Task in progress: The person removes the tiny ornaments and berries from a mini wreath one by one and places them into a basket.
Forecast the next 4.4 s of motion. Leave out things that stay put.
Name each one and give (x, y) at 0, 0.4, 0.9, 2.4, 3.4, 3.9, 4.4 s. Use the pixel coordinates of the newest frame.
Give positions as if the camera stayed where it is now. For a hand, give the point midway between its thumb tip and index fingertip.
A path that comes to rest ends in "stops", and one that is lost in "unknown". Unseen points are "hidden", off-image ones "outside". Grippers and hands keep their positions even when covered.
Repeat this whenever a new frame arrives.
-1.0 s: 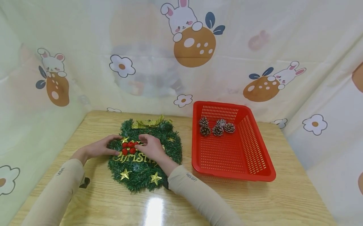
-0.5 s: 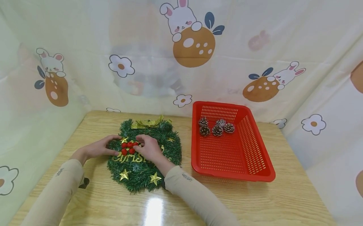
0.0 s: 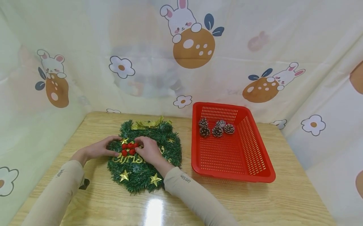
small red berry: (136, 145) (135, 145) (136, 145) (145, 123) (174, 104) (187, 100) (199, 102)
right hand: (142, 143) (142, 143) (142, 143) (152, 122) (180, 104) (193, 99) (204, 101)

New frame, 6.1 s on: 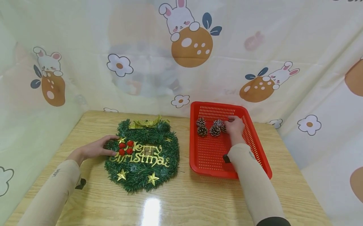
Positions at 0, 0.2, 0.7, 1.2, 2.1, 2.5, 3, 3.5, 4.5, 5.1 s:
small red berry: (230, 120) (231, 120) hidden hidden hidden (237, 146) stops
right hand: (231, 119) (232, 119) (230, 119) (226, 114) (202, 98) (185, 101) (165, 111) (150, 120) (144, 135) (139, 139)

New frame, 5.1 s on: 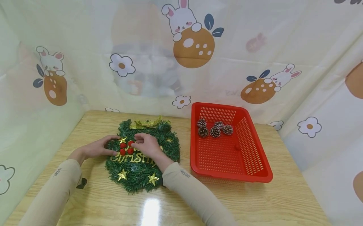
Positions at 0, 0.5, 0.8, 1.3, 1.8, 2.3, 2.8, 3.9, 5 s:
small red berry: (130, 143) (131, 142) (130, 143) (131, 143) (132, 140) (137, 134) (143, 123) (163, 109) (183, 101)
right hand: (140, 139) (139, 139) (138, 140) (138, 140) (139, 138) (145, 131) (150, 121) (171, 107) (191, 100)

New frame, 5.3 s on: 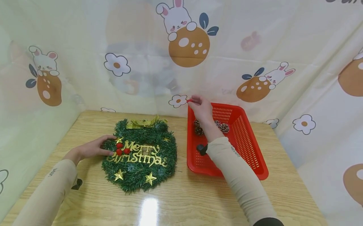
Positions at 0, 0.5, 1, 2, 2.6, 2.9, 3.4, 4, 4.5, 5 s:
small red berry: (189, 100) (202, 104) (210, 110) (212, 118) (210, 121) (205, 124) stops
right hand: (195, 100) (207, 103) (213, 109) (216, 116) (215, 119) (215, 118) (209, 109) (185, 102) (163, 107) (145, 121)

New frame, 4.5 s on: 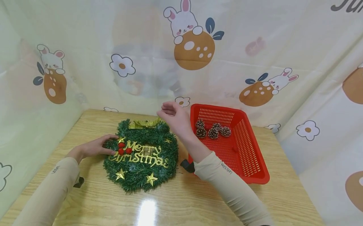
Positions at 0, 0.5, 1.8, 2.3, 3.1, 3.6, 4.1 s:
right hand: (167, 108) (149, 122) (136, 143) (137, 143) (138, 142) (136, 142) (134, 143)

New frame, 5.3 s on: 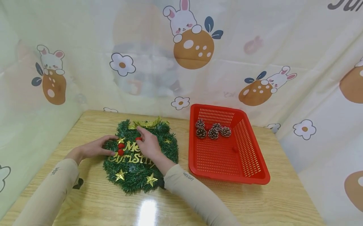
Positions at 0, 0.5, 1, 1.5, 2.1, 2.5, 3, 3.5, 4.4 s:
small red berry: (138, 139) (145, 131) (156, 122) (169, 111) (183, 108) (187, 108) (194, 109) (201, 111) hidden
right hand: (144, 132) (152, 125) (161, 116) (175, 105) (189, 103) (193, 103) (200, 102) (206, 105) (208, 113)

